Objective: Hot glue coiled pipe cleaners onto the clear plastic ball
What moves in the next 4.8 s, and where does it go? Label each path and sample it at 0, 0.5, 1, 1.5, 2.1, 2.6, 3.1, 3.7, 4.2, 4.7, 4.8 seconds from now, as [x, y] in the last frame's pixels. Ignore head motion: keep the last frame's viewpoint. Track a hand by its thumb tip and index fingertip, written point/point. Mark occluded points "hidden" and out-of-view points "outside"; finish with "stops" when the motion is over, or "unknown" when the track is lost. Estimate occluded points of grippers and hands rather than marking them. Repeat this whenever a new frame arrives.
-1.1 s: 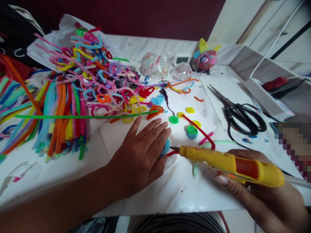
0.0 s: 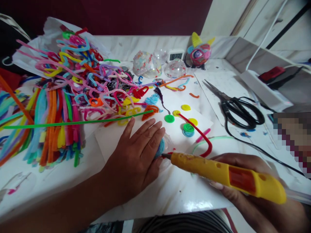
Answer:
yellow hot glue gun: [228, 175] [227, 174] [224, 180] [225, 176] [222, 163] [216, 156] [222, 168] [226, 178] [221, 161] [223, 167] [224, 172]
right hand: [217, 182]/[215, 163] [225, 184]/[217, 165] [225, 185]/[217, 168] [227, 182]/[218, 166] [220, 175]/[215, 157] [215, 169]/[210, 152] [225, 177]/[216, 161] [227, 186]/[219, 168] [218, 174]/[214, 153] [224, 180]/[216, 160] [227, 184]/[216, 163]

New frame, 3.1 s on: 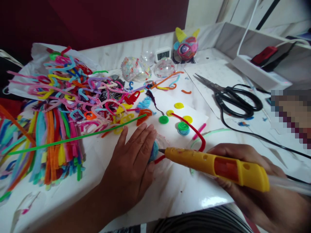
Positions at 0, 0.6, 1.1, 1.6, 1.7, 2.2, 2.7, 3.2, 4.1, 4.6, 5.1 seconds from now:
yellow hot glue gun: [215, 166] [217, 176] [213, 158] [216, 164] [217, 169] [217, 176] [232, 155] [247, 135] [246, 130] [246, 127] [246, 127]
red pipe cleaner: [203, 142] [203, 142] [203, 142] [203, 142] [203, 142] [203, 142] [203, 142] [203, 142] [203, 142] [182, 157] [175, 143]
right hand: [222, 173]/[210, 158] [224, 183]/[211, 167] [215, 171]/[208, 150] [222, 176]/[210, 157] [226, 180]/[210, 160] [225, 183]/[212, 165] unknown

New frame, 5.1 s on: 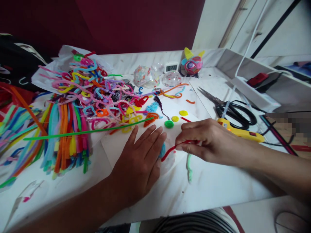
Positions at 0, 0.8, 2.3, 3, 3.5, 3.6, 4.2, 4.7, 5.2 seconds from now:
clear plastic ball with blue and purple coil: [166, 154] [166, 154] [155, 156] [155, 160] [155, 155] [155, 155] [156, 156] [156, 156] [153, 157]
red pipe cleaner: [181, 144] [170, 140] [166, 146] [165, 156] [167, 155] [167, 155] [167, 147] [165, 148] [163, 153]
left hand: [157, 159]/[167, 137] [155, 159]/[168, 138] [158, 170]/[142, 140] [146, 178]/[149, 139] [163, 163]/[155, 138] [163, 162]/[154, 136] [161, 162]/[151, 134] [160, 162]/[150, 133] [161, 175]/[143, 148]
right hand: [180, 148]/[177, 150] [172, 141]/[172, 144] [169, 134]/[166, 141] [170, 154]/[171, 158] [171, 157]/[168, 160] [172, 155]/[169, 160] [169, 151]/[168, 151] [170, 146]/[165, 149] [166, 150]/[166, 149]

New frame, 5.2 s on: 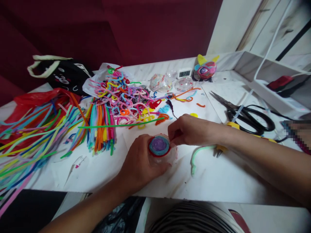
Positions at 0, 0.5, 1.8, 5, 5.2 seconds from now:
yellow hot glue gun: [233, 129] [233, 129] [233, 129] [242, 137] [222, 140]
clear plastic ball with blue and purple coil: [161, 150] [163, 147] [166, 145] stops
red pipe cleaner: [170, 147] [172, 144] [175, 139] [188, 143] [188, 143]
left hand: [168, 165]/[154, 142] [164, 161]/[165, 134] [167, 150]/[165, 131] [165, 151]/[167, 134] [166, 151]/[168, 133]
right hand: [173, 144]/[173, 144] [175, 146]/[174, 147] [176, 144]/[176, 143] [223, 155]/[219, 139] [215, 157]/[211, 149]

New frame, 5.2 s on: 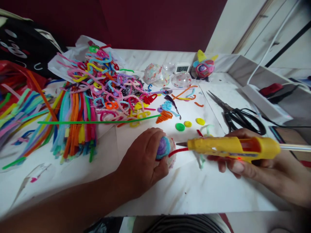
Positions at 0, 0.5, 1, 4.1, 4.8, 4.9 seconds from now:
yellow hot glue gun: [232, 147] [223, 148] [221, 148] hidden [209, 134] [211, 136]
right hand: [227, 168]/[221, 157] [218, 163]/[213, 155] [217, 166]/[212, 151] unknown

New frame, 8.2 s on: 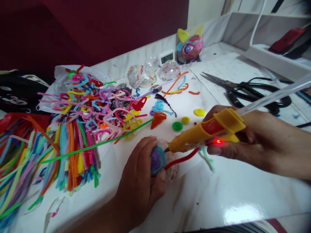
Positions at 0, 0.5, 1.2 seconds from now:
yellow hot glue gun: [206, 133] [202, 129] [195, 128]
left hand: [160, 169]/[160, 144] [158, 170]/[152, 140] [159, 171]/[150, 140]
right hand: [209, 153]/[204, 144] [205, 150]/[205, 141] [195, 149]/[198, 143]

